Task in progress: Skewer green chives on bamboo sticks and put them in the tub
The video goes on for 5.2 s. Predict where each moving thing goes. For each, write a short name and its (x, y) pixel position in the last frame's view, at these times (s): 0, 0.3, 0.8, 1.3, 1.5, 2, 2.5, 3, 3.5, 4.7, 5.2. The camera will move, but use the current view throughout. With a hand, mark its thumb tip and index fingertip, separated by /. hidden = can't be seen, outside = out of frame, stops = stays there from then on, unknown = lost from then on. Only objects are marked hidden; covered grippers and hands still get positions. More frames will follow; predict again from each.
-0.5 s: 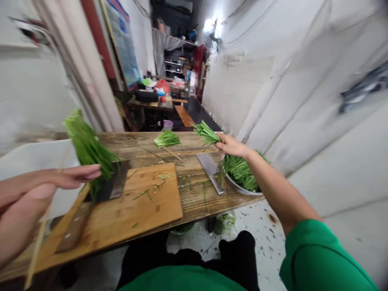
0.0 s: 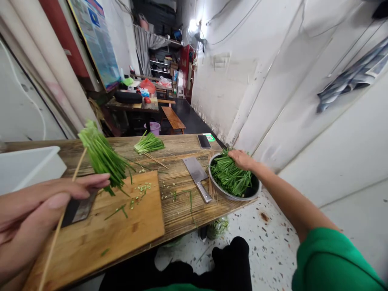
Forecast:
bamboo skewer of green chives: hidden (108, 144) (92, 154) (86, 190) (108, 197) (118, 188) (117, 206) (120, 206) (120, 210) (144, 148) (147, 146)
right hand: (235, 159)/(229, 158) (229, 166)/(222, 161) (97, 196)/(101, 186) (141, 188)/(138, 191) (152, 189)/(151, 195) (160, 189)/(160, 195) (154, 196)/(155, 200) (172, 179)/(174, 178) outside (156, 163)/(156, 164) (153, 165)/(157, 164)

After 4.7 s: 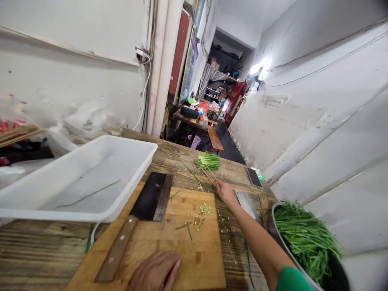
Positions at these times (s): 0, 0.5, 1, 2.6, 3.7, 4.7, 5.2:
bamboo skewer of green chives: (207, 161) (208, 160) (210, 156) (112, 154) (168, 164) hidden hidden
small stack of chive skewers: (208, 164) (209, 163) (211, 159) (113, 158) (166, 169) hidden hidden
metal bowl of chives: (308, 247) (308, 247) (308, 247) (308, 247) (309, 238) (297, 238) (301, 240)
right hand: (218, 182)/(216, 181) (212, 181)/(214, 181) (220, 169)/(218, 173) (63, 208)/(73, 193) outside (332, 238)/(314, 209) (341, 282)/(315, 224)

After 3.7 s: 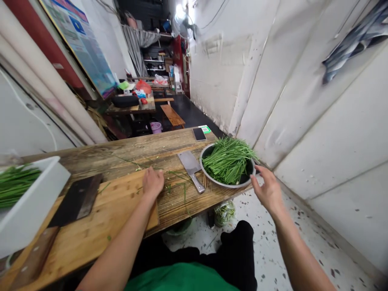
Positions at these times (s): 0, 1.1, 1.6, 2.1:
left hand: (161, 171)/(153, 167) (201, 174)/(206, 175) unknown
right hand: (252, 177)/(254, 165) (229, 157)/(225, 142) (239, 180)/(228, 152) (237, 170)/(227, 152)

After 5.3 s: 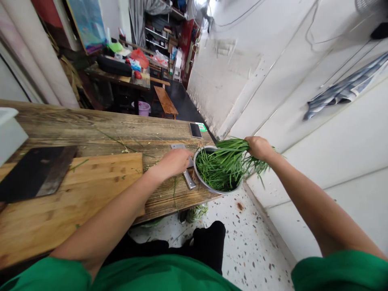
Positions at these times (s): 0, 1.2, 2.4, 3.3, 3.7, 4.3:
large bunch of long chives: (238, 154) (227, 162) (168, 149) (90, 159) (32, 162) (42, 200)
left hand: (188, 161)/(192, 161) (194, 146)/(199, 150) (114, 174)/(127, 169) (108, 161)/(113, 157) (87, 163)/(89, 144) (120, 179)/(118, 172)
right hand: (248, 150)/(245, 148) (241, 152)/(237, 149) (186, 147)/(182, 144) (108, 175)/(116, 160) (112, 238)/(121, 203) (112, 213)/(98, 173)

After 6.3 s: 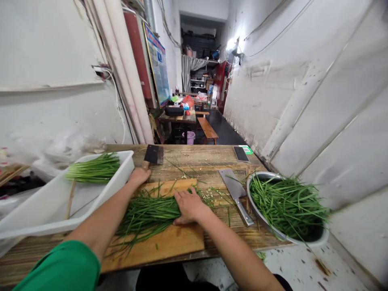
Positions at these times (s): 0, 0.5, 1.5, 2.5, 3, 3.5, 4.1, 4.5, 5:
all-steel cleaver: (234, 190) (233, 186) (201, 162) stops
metal bowl of chives: (287, 209) (287, 209) (287, 209) (287, 209) (264, 187) (246, 170) (235, 166) stops
large bunch of long chives: (155, 212) (160, 210) (152, 213) (161, 185) (160, 200) stops
single bamboo skewer: hidden hidden hidden hidden hidden hidden (258, 201) (267, 219) (268, 241)
right hand: (173, 224)/(173, 192) (224, 211)/(226, 202) (203, 178)/(206, 175) (305, 249)/(298, 243) unknown

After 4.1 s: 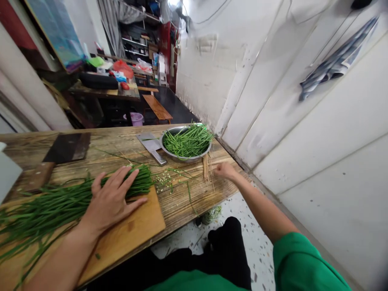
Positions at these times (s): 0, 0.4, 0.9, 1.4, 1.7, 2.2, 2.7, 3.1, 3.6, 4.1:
single bamboo skewer: (212, 172) (219, 184) (220, 201) (199, 208) (182, 215) (174, 225) (163, 221) (162, 229) stops
left hand: (143, 196)/(140, 172) (119, 209)/(118, 192) (124, 193)/(121, 175) (143, 199)/(139, 179) (114, 212)/(119, 199) (132, 205)/(136, 205) (148, 209)/(149, 208) (146, 217)/(147, 216) (149, 218)/(150, 218) (150, 218)/(150, 219)
right hand: (212, 170)/(216, 172) (221, 203)/(226, 205) (226, 224)/(225, 217) unknown

